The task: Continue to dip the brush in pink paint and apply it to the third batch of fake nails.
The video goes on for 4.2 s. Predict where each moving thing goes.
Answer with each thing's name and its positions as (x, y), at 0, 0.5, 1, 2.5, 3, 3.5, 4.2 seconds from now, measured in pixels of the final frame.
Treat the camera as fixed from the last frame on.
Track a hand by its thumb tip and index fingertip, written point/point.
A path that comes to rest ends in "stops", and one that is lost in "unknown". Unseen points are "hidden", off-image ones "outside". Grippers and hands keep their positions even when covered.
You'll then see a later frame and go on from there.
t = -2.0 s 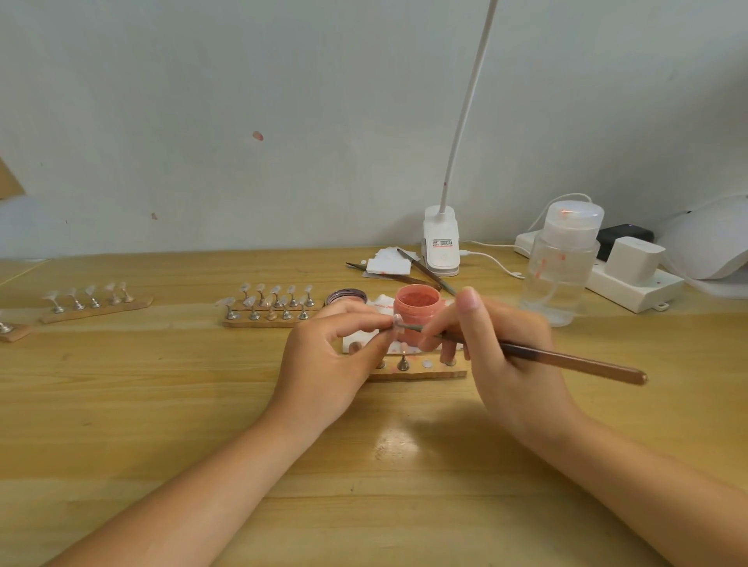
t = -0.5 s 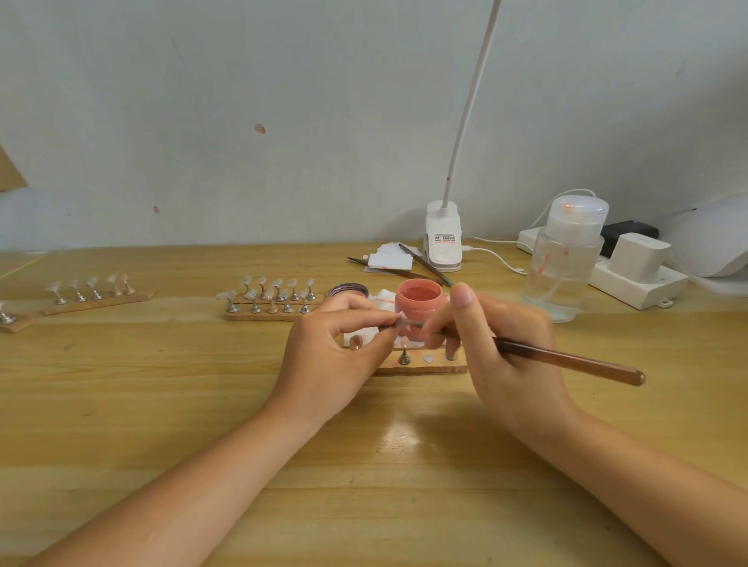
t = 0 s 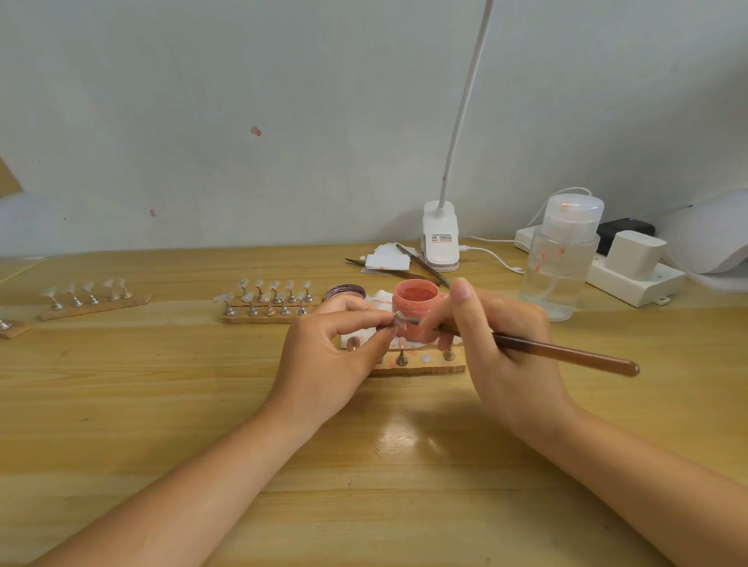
brown-handled nail brush: (521, 344) (528, 340) (518, 358) (507, 367) (509, 369) (518, 372) (508, 363)
left hand: (397, 330)/(408, 315) (397, 330)/(406, 312) (391, 329)/(393, 323) stops
right hand: (460, 286)/(420, 335) (465, 277)/(423, 330) (457, 293)/(419, 329) (442, 302)/(415, 336) (439, 303)/(417, 339) (450, 301)/(421, 346) (448, 300)/(415, 341)

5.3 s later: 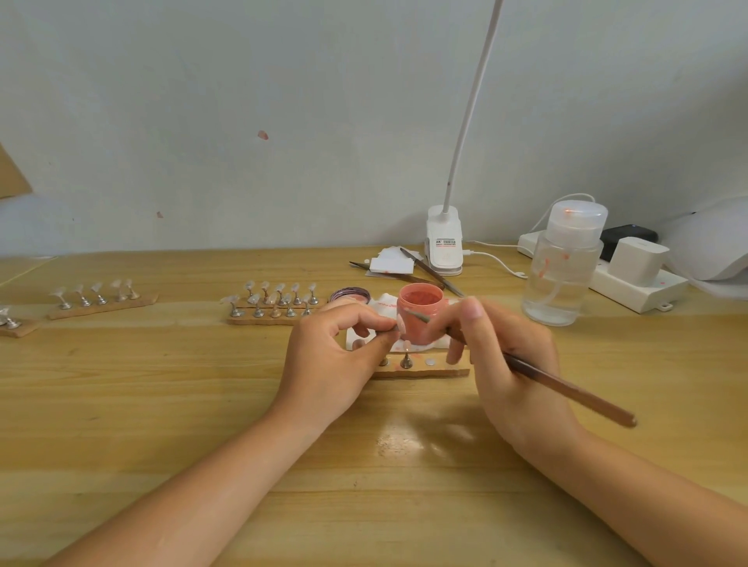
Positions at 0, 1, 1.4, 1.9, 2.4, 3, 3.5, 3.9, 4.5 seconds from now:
brown-handled nail brush: (520, 366) (542, 367) (538, 367) (525, 369) (526, 368) (530, 368) (524, 365) (537, 364) (473, 357)
left hand: (398, 331)/(401, 328) (397, 326)/(409, 311) (392, 323)/(408, 311) (398, 323)/(410, 319) (396, 324)/(409, 318) (396, 322)/(410, 320) (397, 325)/(410, 320) (398, 324)/(411, 321) (412, 340)/(427, 294)
right hand: (466, 300)/(426, 342) (491, 299)/(442, 343) (473, 303)/(429, 352) (469, 304)/(428, 347) (470, 302)/(428, 347) (466, 304)/(426, 350) (465, 298)/(426, 343) (470, 303)/(434, 360) (392, 358)/(414, 322)

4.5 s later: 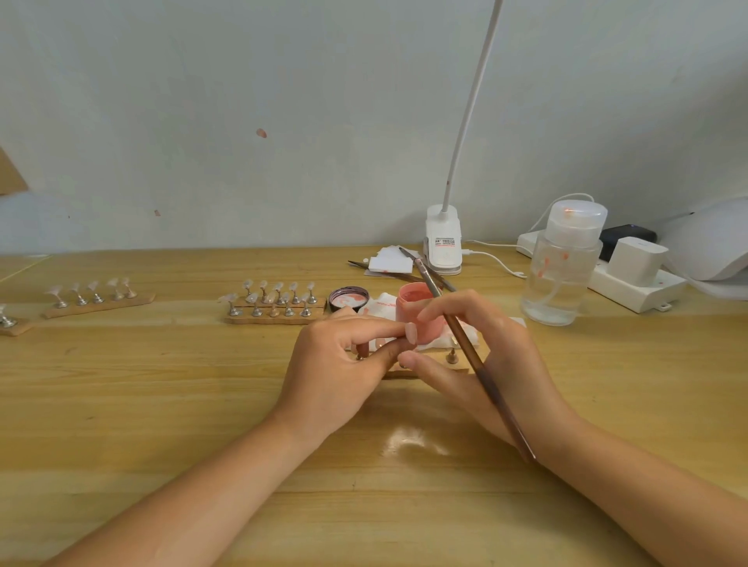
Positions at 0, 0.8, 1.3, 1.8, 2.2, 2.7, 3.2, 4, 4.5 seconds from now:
brown-handled nail brush: (473, 357) (491, 355) (482, 367) (505, 357) (505, 355) (512, 340) (473, 367) (501, 242) (468, 248)
fake nail on metal stand: (409, 334) (428, 329) (427, 353) stops
fake nail on metal stand: (452, 354) (452, 354) (452, 354) (452, 354) (456, 351) (461, 321) (420, 333) (395, 319) (397, 318)
left hand: (412, 339)/(427, 294) (431, 354)/(412, 289) (415, 366)/(399, 308) (413, 368)/(399, 312) (411, 368)/(397, 313) (429, 364)/(408, 311) (425, 340)/(421, 338) (399, 329)/(405, 323) (396, 330)/(406, 319)
right hand: (392, 358)/(414, 321) (420, 332)/(437, 316) (417, 352)/(428, 337) (442, 351)/(446, 328) (447, 352)/(447, 331) (448, 318)/(457, 299) (403, 342)/(418, 308) (438, 236)/(466, 255) (414, 253)/(445, 273)

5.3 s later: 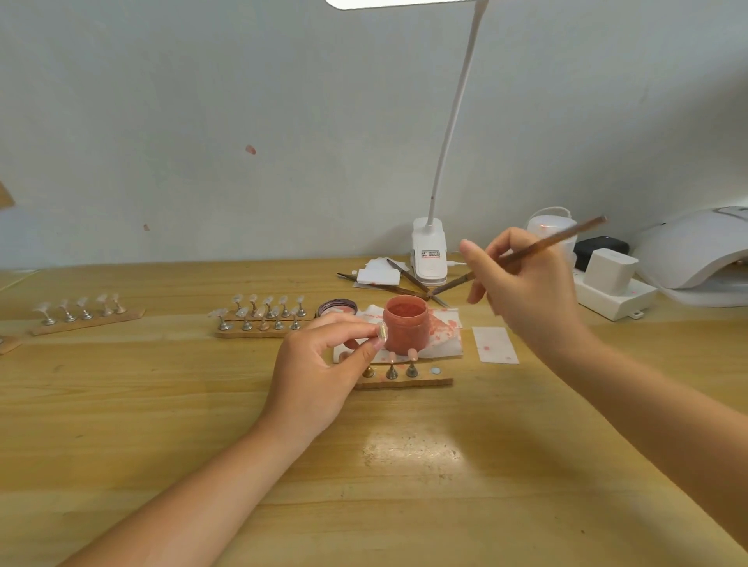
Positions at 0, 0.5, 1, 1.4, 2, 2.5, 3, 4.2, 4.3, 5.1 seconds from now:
brown-handled nail brush: (514, 257) (516, 383) (498, 387) (516, 389) (505, 384) (509, 385) (505, 383) (514, 393) (496, 390) (501, 388)
left hand: (379, 342)/(390, 326) (382, 344)/(391, 324) (384, 344)/(395, 328) (389, 343)/(398, 327) (390, 343)/(397, 326) (388, 341)/(398, 329) (388, 340)/(399, 332) stops
right hand: (459, 242)/(472, 267) (453, 319)/(421, 357) (443, 324)/(413, 362) (459, 321)/(417, 365) (454, 320)/(416, 356) (450, 327)/(415, 368) (446, 329)/(413, 375) (456, 321)/(417, 366) stops

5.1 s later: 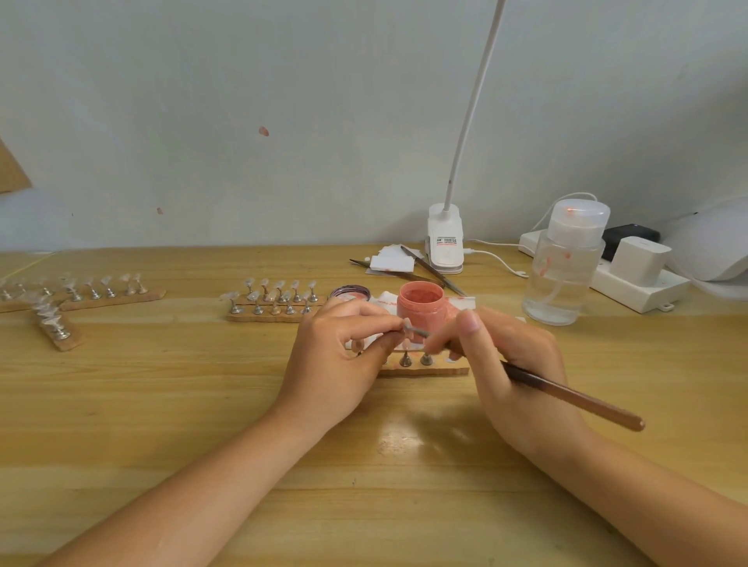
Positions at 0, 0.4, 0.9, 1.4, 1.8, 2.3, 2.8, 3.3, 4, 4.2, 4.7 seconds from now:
brown-handled nail brush: (526, 376) (547, 377) (545, 373) (539, 369) (544, 373) (530, 375) (546, 380) (538, 381) (541, 362) (541, 363) (519, 380)
right hand: (474, 303)/(431, 348) (485, 307)/(440, 355) (481, 309)/(441, 361) (474, 310)/(441, 360) (485, 306)/(443, 342) (472, 309)/(432, 354) (487, 304)/(442, 339) (468, 305)/(433, 357) (461, 305)/(459, 324) (450, 298)/(456, 333) (433, 317)/(430, 341)

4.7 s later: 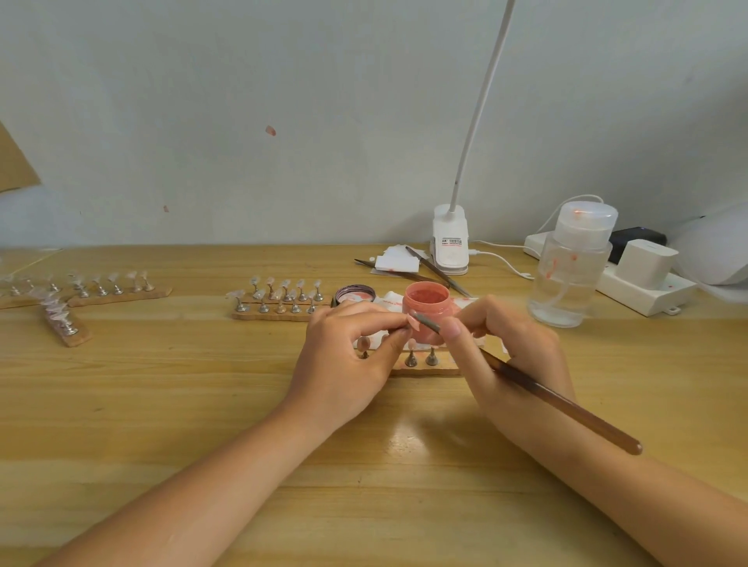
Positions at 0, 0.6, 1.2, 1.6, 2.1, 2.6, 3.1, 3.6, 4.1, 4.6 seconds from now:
brown-handled nail brush: (526, 381) (520, 373) (506, 377) (535, 367) (548, 358) (513, 377) (520, 387) (516, 387) (502, 388) (531, 386)
fake nail on metal stand: (413, 323) (419, 325) (430, 327) (459, 344) (460, 348) hidden hidden hidden hidden hidden
left hand: (416, 328)/(430, 311) (423, 332)/(438, 314) (438, 343)/(448, 315) (412, 376)/(384, 314) (386, 366)/(378, 356) (402, 364)/(399, 356) stops
right hand: (440, 317)/(437, 341) (427, 322)/(439, 311) (423, 335)/(442, 315) (455, 342)/(464, 325) (479, 296)/(458, 295) (410, 341)/(415, 351) (434, 329)/(420, 373) (430, 327)/(418, 374) (424, 334)/(411, 370) (442, 329)/(434, 336)

